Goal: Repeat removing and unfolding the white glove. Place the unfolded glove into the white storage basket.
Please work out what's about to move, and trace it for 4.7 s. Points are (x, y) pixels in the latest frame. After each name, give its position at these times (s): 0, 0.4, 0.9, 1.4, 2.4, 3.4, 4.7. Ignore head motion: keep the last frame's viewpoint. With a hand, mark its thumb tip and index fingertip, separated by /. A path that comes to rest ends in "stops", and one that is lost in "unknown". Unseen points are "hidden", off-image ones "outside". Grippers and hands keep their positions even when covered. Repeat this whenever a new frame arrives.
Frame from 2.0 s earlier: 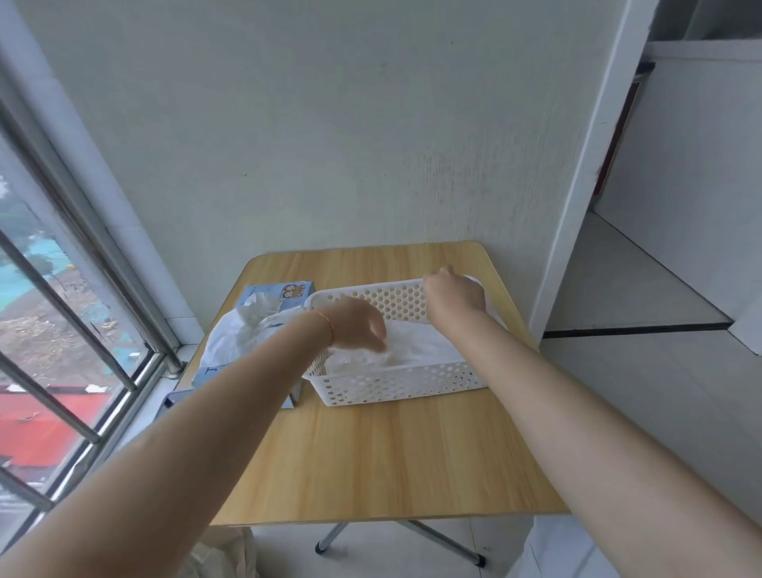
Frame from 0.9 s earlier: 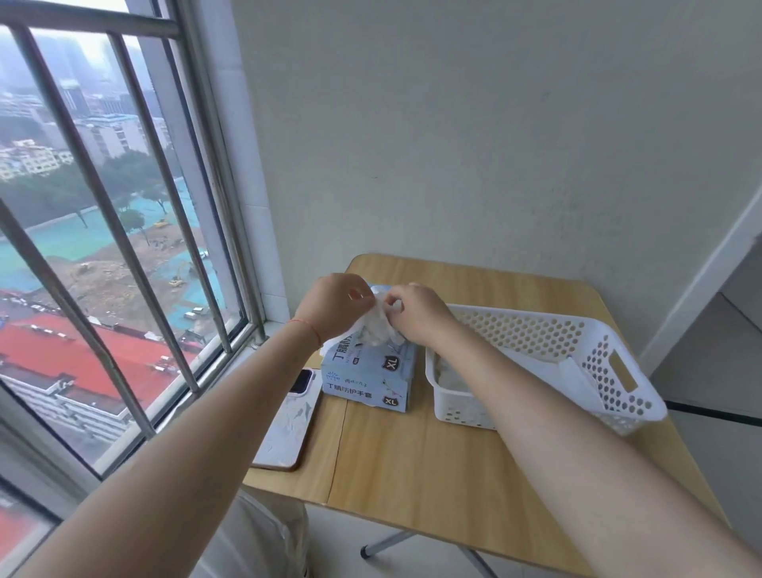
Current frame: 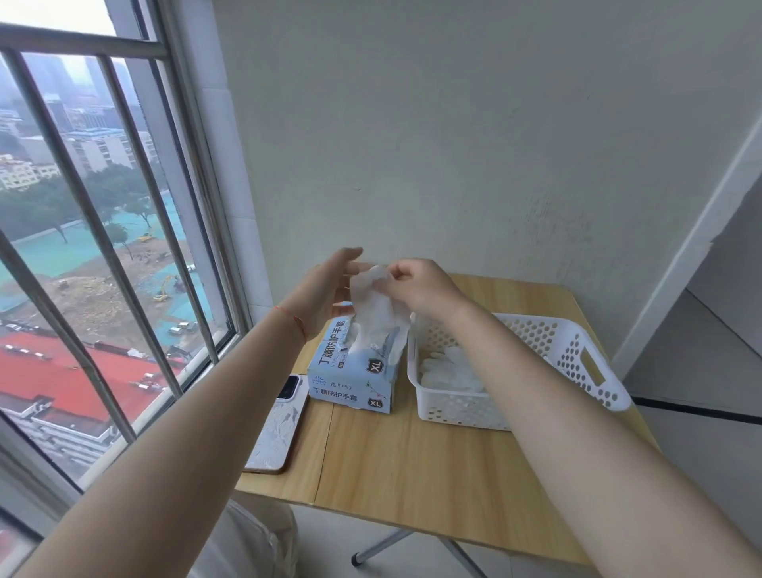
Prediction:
white disposable glove: (376, 312) (401, 311) (403, 350) (396, 354) (438, 346) (519, 374) (436, 364)
left hand: (366, 254)/(377, 275) (375, 264)/(372, 265) (388, 254)/(406, 285) (398, 316)/(404, 318) (433, 328)/(426, 328) (488, 383)/(472, 375) (368, 366)/(350, 302)
right hand: (372, 279)/(378, 284) (399, 266)/(403, 272) (400, 279)/(406, 287) (393, 299)/(403, 299) (478, 328)/(479, 333) (563, 365)/(548, 332) (362, 315)/(361, 320)

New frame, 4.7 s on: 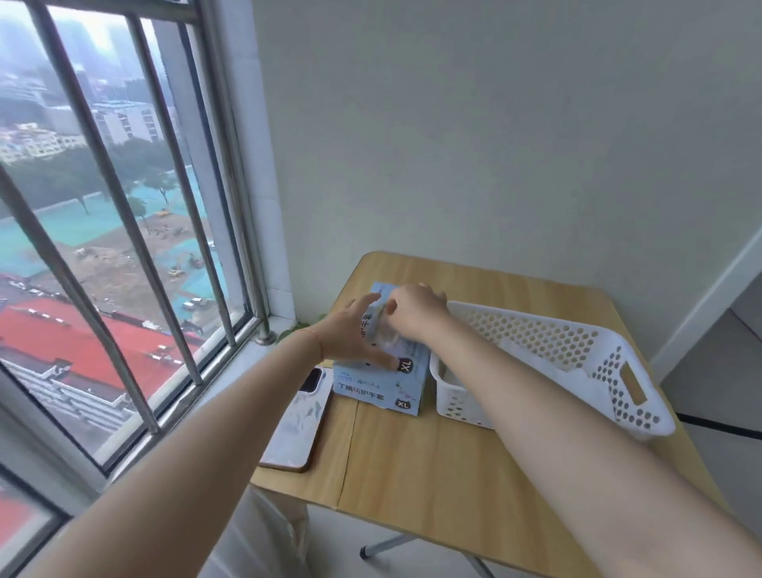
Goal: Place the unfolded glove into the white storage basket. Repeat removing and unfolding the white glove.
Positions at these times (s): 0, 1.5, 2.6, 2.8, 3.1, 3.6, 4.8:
white disposable glove: (383, 327) (398, 303) (395, 311) (391, 315) (388, 314) (415, 284) (428, 306)
left hand: (397, 365)/(378, 295) (367, 310)/(368, 314) (382, 288)/(378, 296) (376, 299)/(375, 304) (360, 323)/(352, 325) (399, 315)/(396, 307) (416, 258)/(426, 261)
right hand: (391, 309)/(389, 314) (437, 265)/(438, 276) (413, 272)/(398, 280) (408, 291)/(397, 294) (421, 286)/(413, 288) (446, 233)/(439, 237) (438, 295)/(467, 298)

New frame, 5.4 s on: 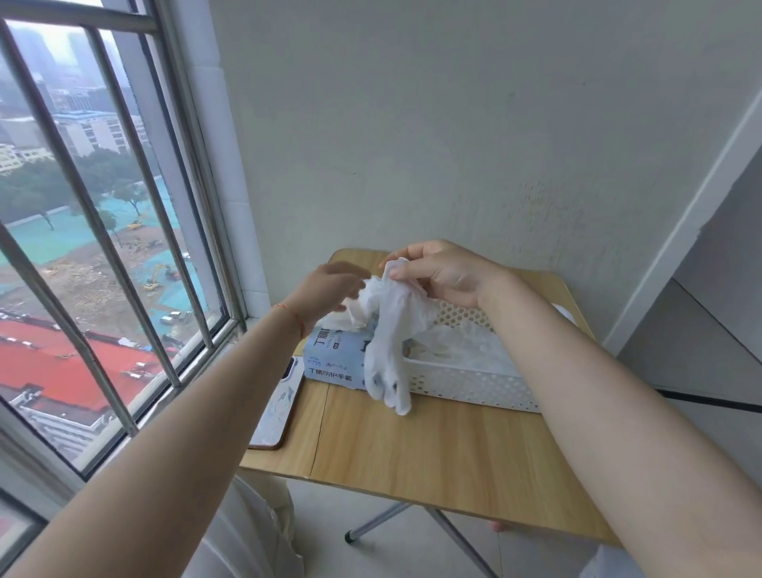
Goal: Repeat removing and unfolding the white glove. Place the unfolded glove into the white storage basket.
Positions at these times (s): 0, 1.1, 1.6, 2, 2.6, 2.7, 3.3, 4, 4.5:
white disposable glove: (394, 331) (332, 330) (353, 319) (339, 298) (489, 331) (503, 336) (533, 346) (456, 346) (456, 346)
white disposable glove: (349, 313) (349, 313) (349, 313) (349, 313) (349, 313) (349, 313) (349, 313) (366, 300) (346, 294)
left hand: (359, 283)/(373, 281) (381, 300)/(374, 297) (358, 304)/(361, 306) (346, 274)/(341, 289) (458, 305)/(446, 303) (463, 311)/(456, 306) (436, 361)/(446, 353) (343, 305)/(335, 302) (345, 262)/(345, 268)
right hand: (389, 275)/(382, 269) (393, 262)/(390, 259) (394, 237)/(396, 246) (401, 259)/(395, 252) (524, 323)/(524, 312) (532, 329)/(550, 306) (541, 336)/(548, 303) (408, 284)/(400, 284) (329, 281)/(357, 276)

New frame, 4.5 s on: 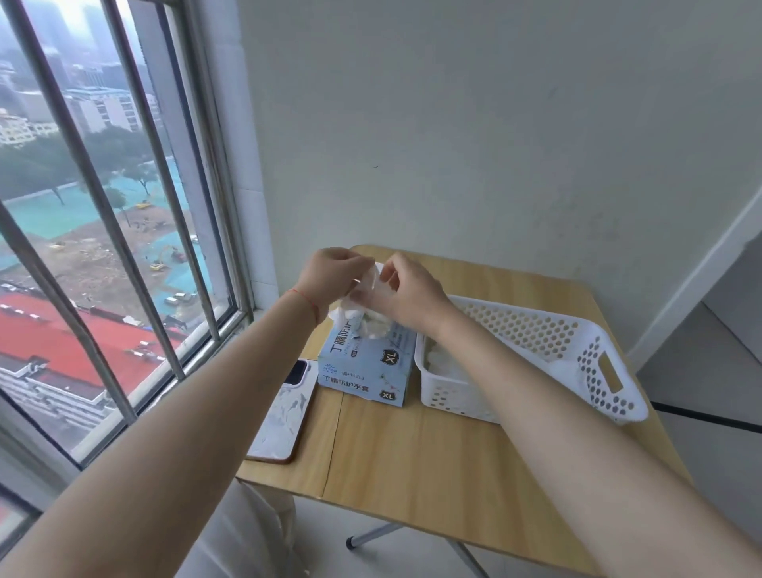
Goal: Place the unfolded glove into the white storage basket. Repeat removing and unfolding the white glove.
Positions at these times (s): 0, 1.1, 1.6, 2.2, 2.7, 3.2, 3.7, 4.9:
white disposable glove: (367, 298) (414, 271) (443, 286) (411, 340) (435, 355) (423, 317) (523, 357) (485, 366)
white disposable glove: hidden hidden (381, 320) (381, 320) (381, 320) (381, 320) (381, 320) (399, 312)
left hand: (369, 264)/(368, 271) (377, 326)/(378, 339) (421, 290)/(427, 266) (445, 269)/(422, 281) (421, 321)/(424, 323) (387, 291)/(392, 297) (479, 316)/(474, 325) (399, 298)/(386, 289)
right hand: (352, 285)/(381, 281) (451, 231)/(444, 224) (453, 252)/(445, 247) (425, 265)/(417, 271) (415, 277)/(423, 291) (452, 271)/(451, 280) (560, 338)/(554, 341) (471, 303)/(460, 289)

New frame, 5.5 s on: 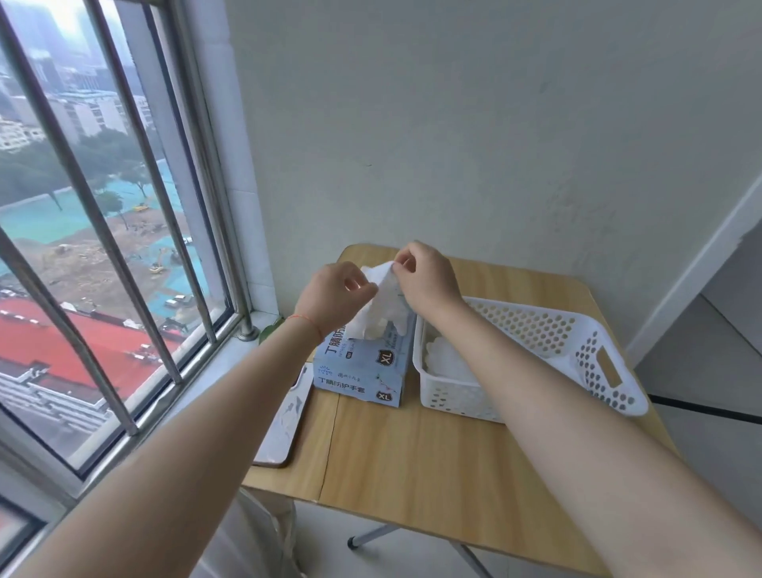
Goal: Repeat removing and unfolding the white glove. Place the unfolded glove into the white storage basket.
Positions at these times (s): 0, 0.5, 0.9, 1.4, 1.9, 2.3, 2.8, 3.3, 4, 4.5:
white disposable glove: (380, 301) (395, 285) (424, 310) (387, 312) (423, 345) (393, 329) (430, 333) (513, 364) (446, 359) (446, 359)
left hand: (372, 283)/(365, 288) (370, 257)/(369, 266) (398, 277)/(406, 278) (367, 269)/(370, 286) (407, 303)/(409, 294) (368, 322)/(379, 321) (419, 301)/(409, 317) (485, 331)/(485, 325) (488, 357)/(480, 341) (386, 359)/(371, 291)
right hand: (398, 262)/(398, 266) (437, 243)/(440, 251) (416, 252)/(411, 255) (422, 275)/(424, 269) (403, 260)/(408, 262) (414, 245)/(430, 248) (503, 316)/(500, 306) (573, 358)/(591, 337) (562, 346)/(556, 324) (392, 304)/(387, 311)

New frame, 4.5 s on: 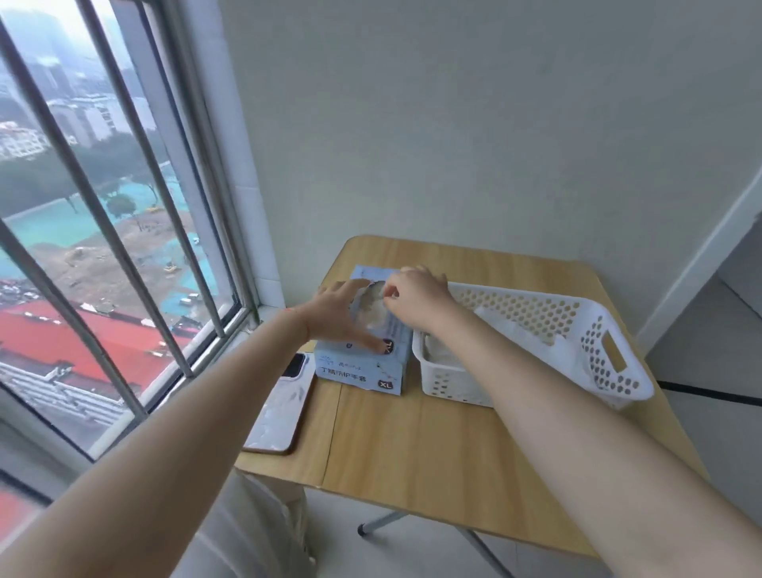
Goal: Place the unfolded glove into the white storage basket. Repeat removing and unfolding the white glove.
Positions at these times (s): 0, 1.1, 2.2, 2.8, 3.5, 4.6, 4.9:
white disposable glove: (374, 309) (365, 293) (361, 307) (363, 300) (371, 287) (375, 252) (369, 259)
left hand: (384, 348)/(369, 281) (381, 357)/(350, 284) (377, 331)/(360, 284) (378, 352)/(353, 282) (371, 284)/(361, 273) (379, 327)/(357, 262) (372, 283)/(352, 263)
right hand: (390, 292)/(385, 300) (373, 255)/(371, 262) (376, 318)/(382, 319) (377, 273)/(385, 279) (378, 233)/(376, 240) (394, 195)/(393, 200) (390, 218)/(388, 225)

